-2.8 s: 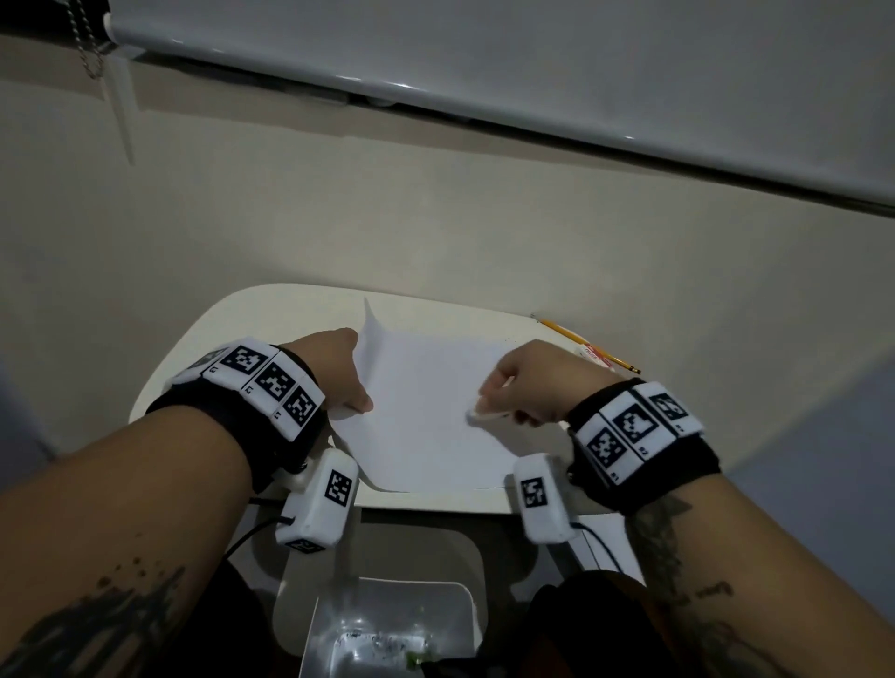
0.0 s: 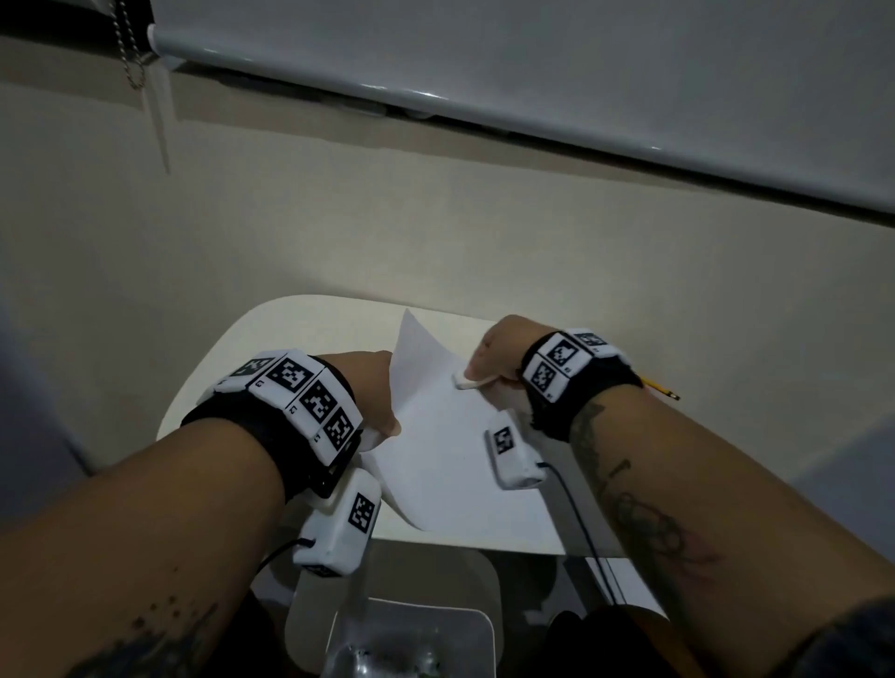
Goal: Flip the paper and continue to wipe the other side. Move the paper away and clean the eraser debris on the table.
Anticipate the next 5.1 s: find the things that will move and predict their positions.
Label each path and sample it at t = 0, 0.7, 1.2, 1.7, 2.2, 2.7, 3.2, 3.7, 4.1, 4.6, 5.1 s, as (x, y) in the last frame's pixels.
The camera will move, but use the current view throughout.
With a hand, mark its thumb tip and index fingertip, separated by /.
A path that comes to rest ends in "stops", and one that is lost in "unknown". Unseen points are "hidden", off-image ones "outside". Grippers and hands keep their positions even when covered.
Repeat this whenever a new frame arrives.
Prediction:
white paper sheet: (454, 445) (491, 443) (482, 375) (494, 374) (509, 362) (522, 391) (564, 352) (663, 282) (562, 254) (435, 206) (433, 196)
white eraser: (470, 380) (584, 375) (659, 424) hidden hidden hidden hidden (658, 437) stops
left hand: (398, 424)/(391, 381) (396, 418)/(387, 388) (370, 349)/(372, 345) (368, 355)/(355, 353) (584, 422)/(568, 344) (528, 442)/(516, 391) (505, 404)/(495, 352) (464, 312)/(410, 282) (436, 306)/(437, 316) (325, 254)/(339, 270) (335, 285)/(348, 291)
right hand: (453, 378)/(483, 376) (597, 375)/(595, 377) (663, 431)/(669, 429) (640, 347)/(626, 375) (632, 372)/(621, 377) (637, 381)/(642, 399) (713, 345)/(691, 344) (852, 289)/(835, 276) (712, 316)/(714, 311) (621, 283)/(605, 297) (503, 374)/(539, 359)

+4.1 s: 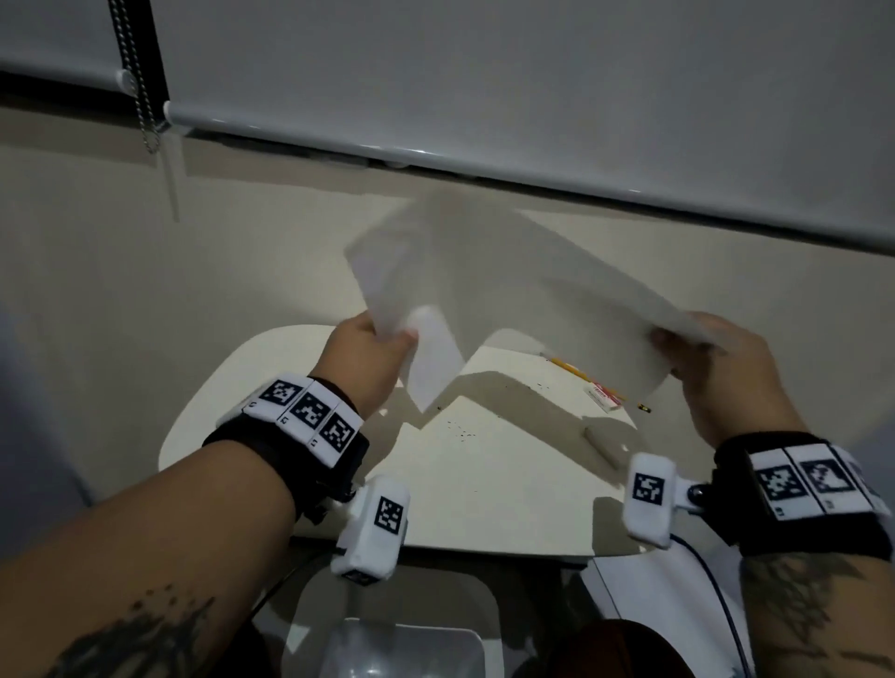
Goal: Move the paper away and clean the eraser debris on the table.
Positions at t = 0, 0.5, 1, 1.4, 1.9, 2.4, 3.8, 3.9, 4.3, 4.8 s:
white paper sheet: (517, 280) (409, 242) (407, 234) (411, 234) (417, 236) (419, 227) (437, 238) (441, 239) (439, 241) (415, 239)
dark eraser crumbs: (461, 426) (461, 426) (461, 426) (461, 426) (461, 426) (461, 426) (461, 426) (461, 426) (461, 426) (464, 402)
left hand: (410, 329)/(412, 338) (313, 287)/(326, 300) (322, 313)/(334, 319) (324, 326)/(337, 332) (332, 324)/(345, 331) (337, 320)/(351, 327) (356, 318)/(368, 325) (358, 319)/(370, 325) (355, 319)/(368, 327) (335, 322)/(349, 326)
right hand: (653, 329)/(652, 325) (581, 304)/(569, 317) (481, 392)/(517, 378) (546, 363)/(555, 366) (550, 365)/(541, 359) (533, 358)/(522, 354) (517, 438)/(552, 404) (529, 440)/(566, 408) (495, 465)/(514, 419) (453, 464)/(458, 416)

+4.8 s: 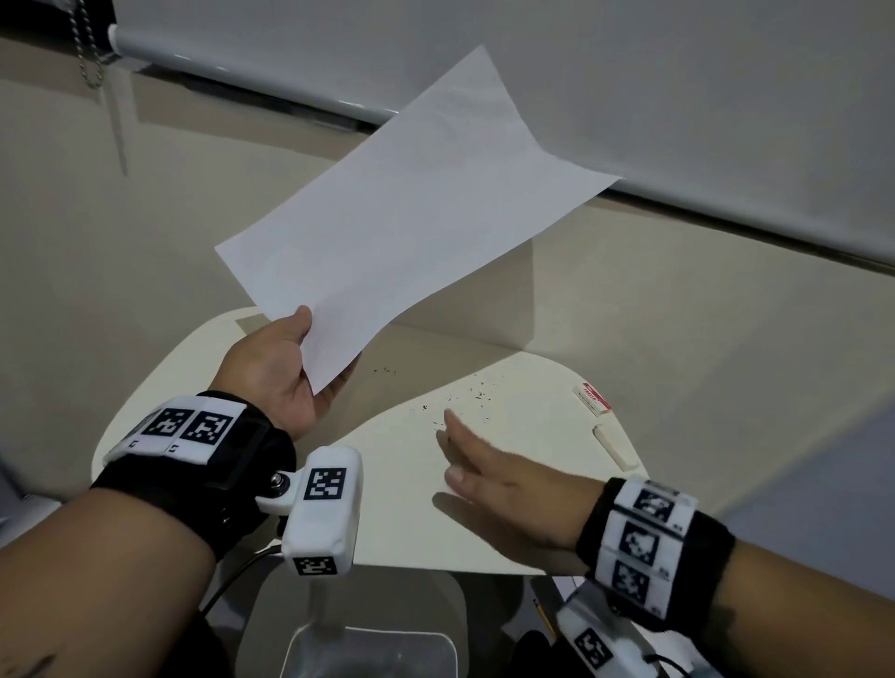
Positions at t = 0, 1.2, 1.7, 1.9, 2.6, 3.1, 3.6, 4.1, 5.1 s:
white paper sheet: (411, 218) (399, 182) (403, 181) (405, 174) (405, 179) (406, 173) (402, 168) (404, 167) (385, 164)
dark eraser crumbs: (454, 403) (442, 421) (426, 415) (435, 425) stops
left hand: (314, 307)/(330, 313) (301, 287)/(318, 292) (302, 283)/(322, 287) (304, 280)/(324, 285) (306, 282)/(324, 287) (302, 278)/(321, 285) (301, 275)/(321, 277) (301, 272)/(322, 275) (283, 270)/(302, 273)
right hand: (442, 474)/(447, 418) (445, 391)/(457, 368) (435, 428)/(446, 399) (457, 372)/(464, 360) (467, 373)/(474, 366) (572, 333)/(552, 345) (538, 337)/(513, 347) (535, 347)/(514, 360) (480, 308)/(463, 319)

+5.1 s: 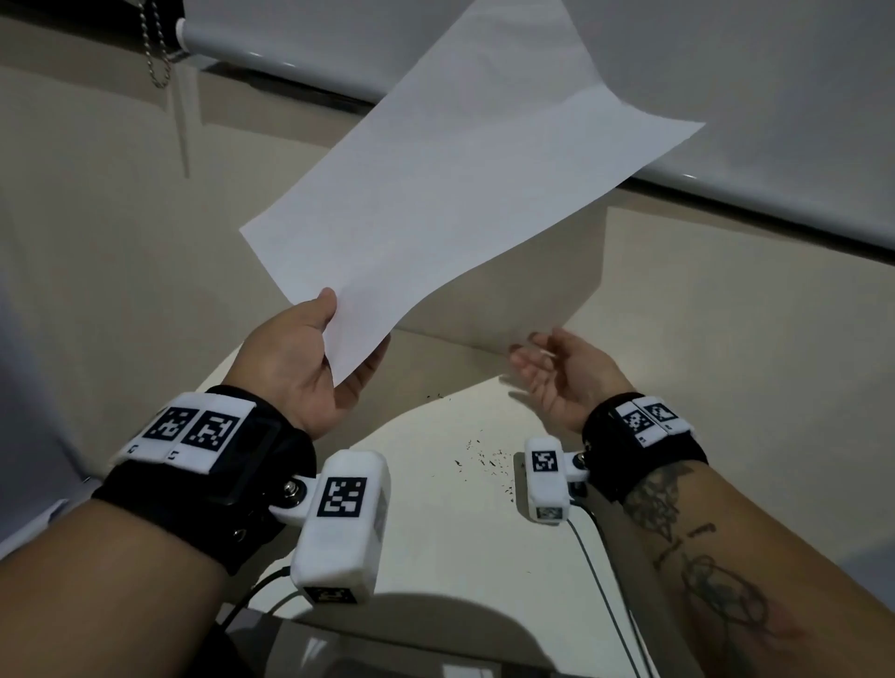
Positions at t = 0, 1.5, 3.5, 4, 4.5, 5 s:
white paper sheet: (459, 171) (435, 210) (655, 330) (653, 328) (650, 327) (642, 327)
left hand: (340, 287)/(358, 290) (310, 288)/(335, 294) unknown
right hand: (547, 332)/(529, 344) (528, 441)/(534, 411) (677, 457)/(671, 462) unknown

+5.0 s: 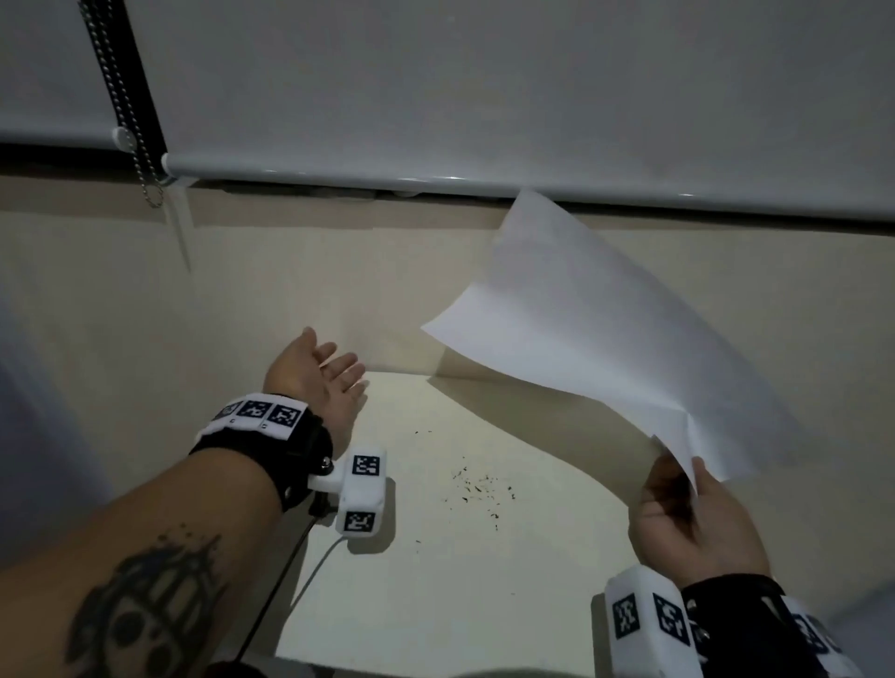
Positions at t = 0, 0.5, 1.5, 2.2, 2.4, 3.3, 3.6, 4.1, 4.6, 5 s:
white paper sheet: (608, 335) (611, 374) (586, 308) (639, 290) (667, 283) (658, 273) (669, 275) (674, 279) (679, 288) (676, 291)
dark eraser crumbs: (482, 491) (482, 491) (482, 491) (482, 491) (482, 491) (491, 498) (483, 490) (483, 490) (493, 499) (506, 499)
left hand: (320, 328)/(350, 342) (408, 347)/(450, 381) (437, 326)/(441, 328) (393, 302)/(394, 284) (409, 378)/(389, 365) (484, 456)/(491, 432) (374, 354)/(395, 367) (383, 347)/(406, 361) (421, 398)/(453, 413) (452, 442)/(481, 457)
right hand: (694, 438)/(675, 437) (729, 436)/(719, 408) (738, 355)/(707, 337) (735, 336)/(713, 371) (713, 378)/(701, 373) (672, 411)/(656, 404) stops

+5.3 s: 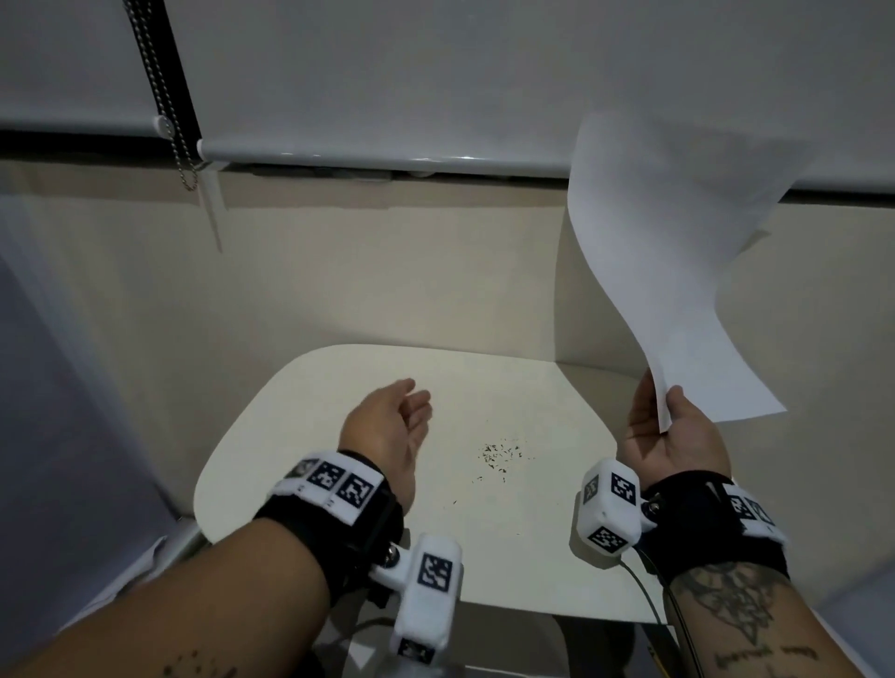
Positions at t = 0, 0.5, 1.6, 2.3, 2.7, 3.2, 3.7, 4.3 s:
white paper sheet: (671, 259) (411, 301) (315, 395) (271, 414) stops
left hand: (410, 383)/(424, 382) (471, 437)/(485, 409) (446, 393)/(466, 407) (431, 382)/(446, 387) (429, 375)/(445, 374) (418, 373)/(443, 375) (418, 372)/(441, 375) (423, 355)/(444, 357)
right hand: (670, 382)/(656, 378) (546, 335)/(544, 343) (474, 372)/(474, 367) (612, 353)/(583, 373) (606, 326)/(586, 346) (558, 344)/(543, 366) (498, 363)/(485, 395) (624, 328)/(598, 341)

